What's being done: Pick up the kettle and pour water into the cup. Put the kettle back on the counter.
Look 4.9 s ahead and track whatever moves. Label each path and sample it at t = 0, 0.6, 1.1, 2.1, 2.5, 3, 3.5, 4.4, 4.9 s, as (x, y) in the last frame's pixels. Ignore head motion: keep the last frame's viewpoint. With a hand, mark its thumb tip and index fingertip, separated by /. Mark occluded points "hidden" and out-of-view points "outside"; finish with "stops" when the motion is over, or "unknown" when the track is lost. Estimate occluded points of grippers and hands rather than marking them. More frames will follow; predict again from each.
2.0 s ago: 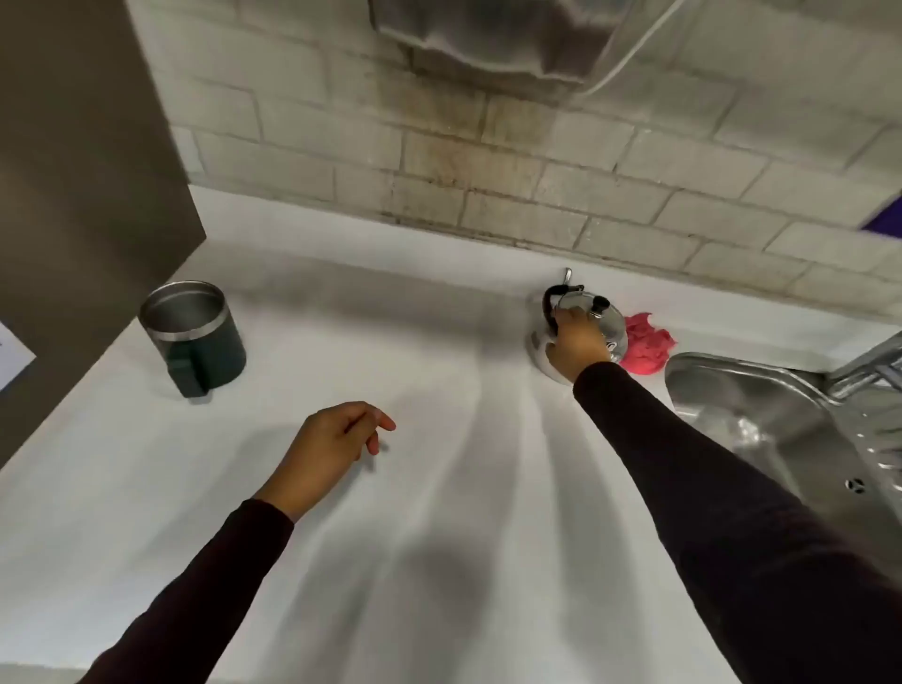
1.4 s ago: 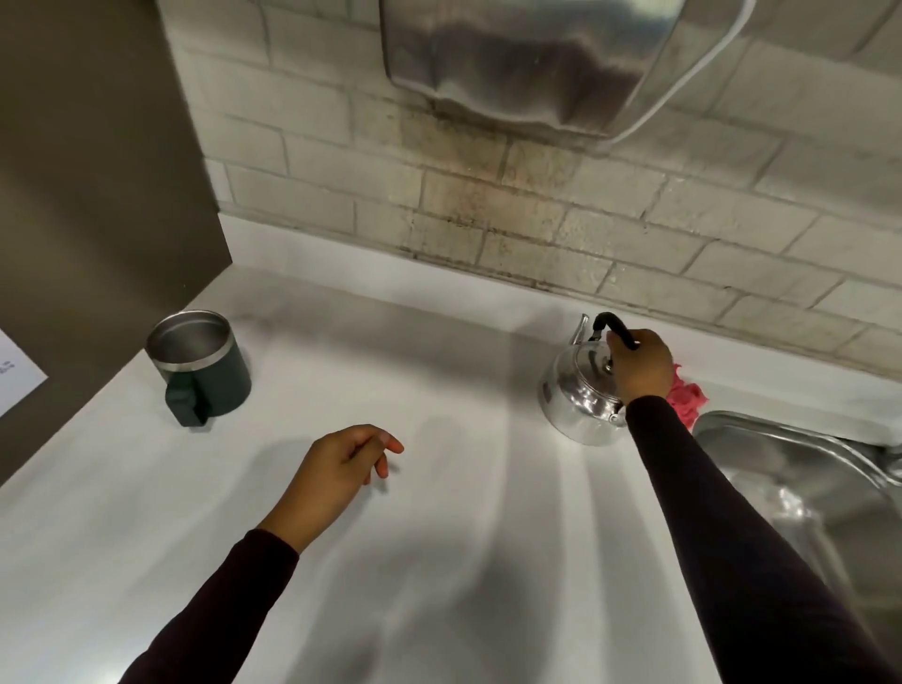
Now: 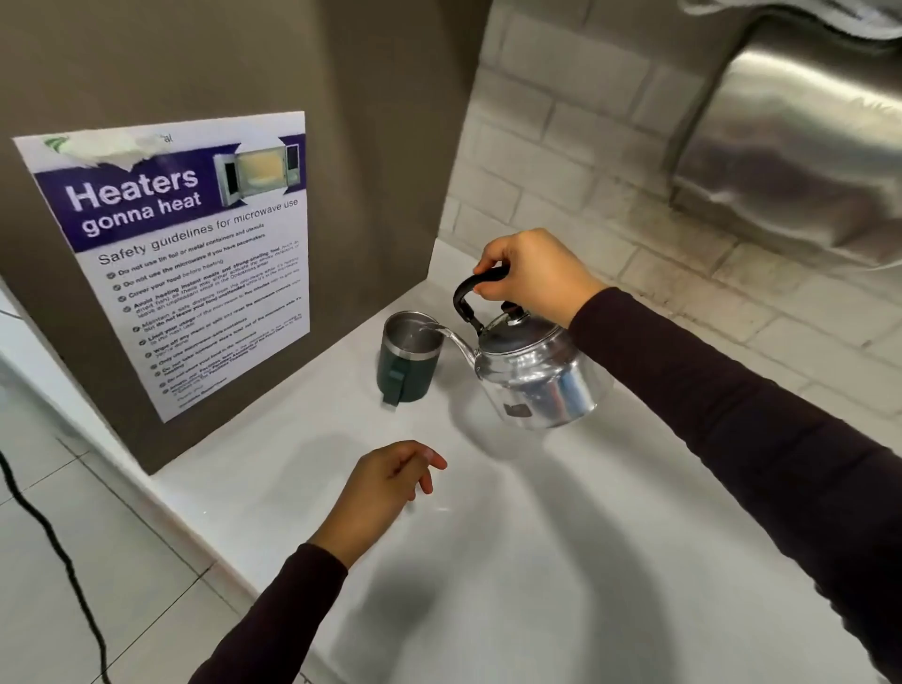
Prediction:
silver kettle with black handle: (533, 369) (542, 366) (549, 364) (549, 358) (548, 361) (533, 385) (608, 460) (766, 493) (752, 489)
left hand: (420, 451)/(447, 466) (425, 439)/(451, 456) (429, 430)/(455, 449) (429, 431)/(454, 448) (430, 430)/(457, 448) (437, 425)/(462, 443) (522, 445)/(546, 467) (674, 514)/(702, 546) (688, 534)/(714, 565)
right hand: (480, 287)/(475, 279) (470, 282)/(465, 277) (472, 281)/(468, 274) (465, 276)/(465, 268) (466, 278)/(466, 268) (513, 286)/(534, 292) (675, 378)/(708, 418) (804, 444)/(823, 474) (752, 495)/(753, 471)

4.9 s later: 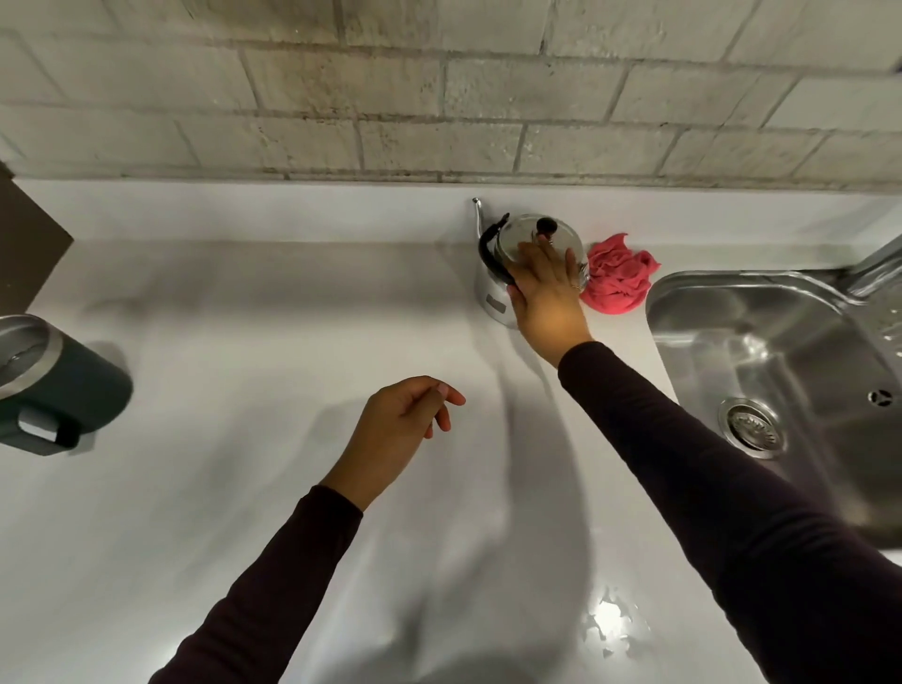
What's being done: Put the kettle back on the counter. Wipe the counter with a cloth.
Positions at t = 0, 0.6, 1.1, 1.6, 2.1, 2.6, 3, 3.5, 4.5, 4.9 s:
dark green metal mug: (56, 384) (56, 384) (56, 384) (56, 384) (47, 375) (17, 358) outside outside (26, 387) (36, 395)
pink-red cloth: (617, 274) (608, 274) (521, 391) (297, 418) (261, 408) (261, 327) (185, 400) (195, 313) (203, 427) (220, 438)
left hand: (438, 383)/(466, 401) (441, 405)/(474, 422) (347, 427)/(377, 443) (87, 445)/(125, 452) (8, 403)/(34, 426) outside outside outside outside outside
right hand: (514, 285)/(509, 258) (602, 302)/(613, 288) (469, 437)/(488, 430) (242, 465)/(219, 460) (179, 475)/(164, 425) (188, 331)/(178, 308) (122, 446)/(88, 418) (108, 327)/(94, 307) (123, 465)/(100, 435) (145, 471)/(122, 445)

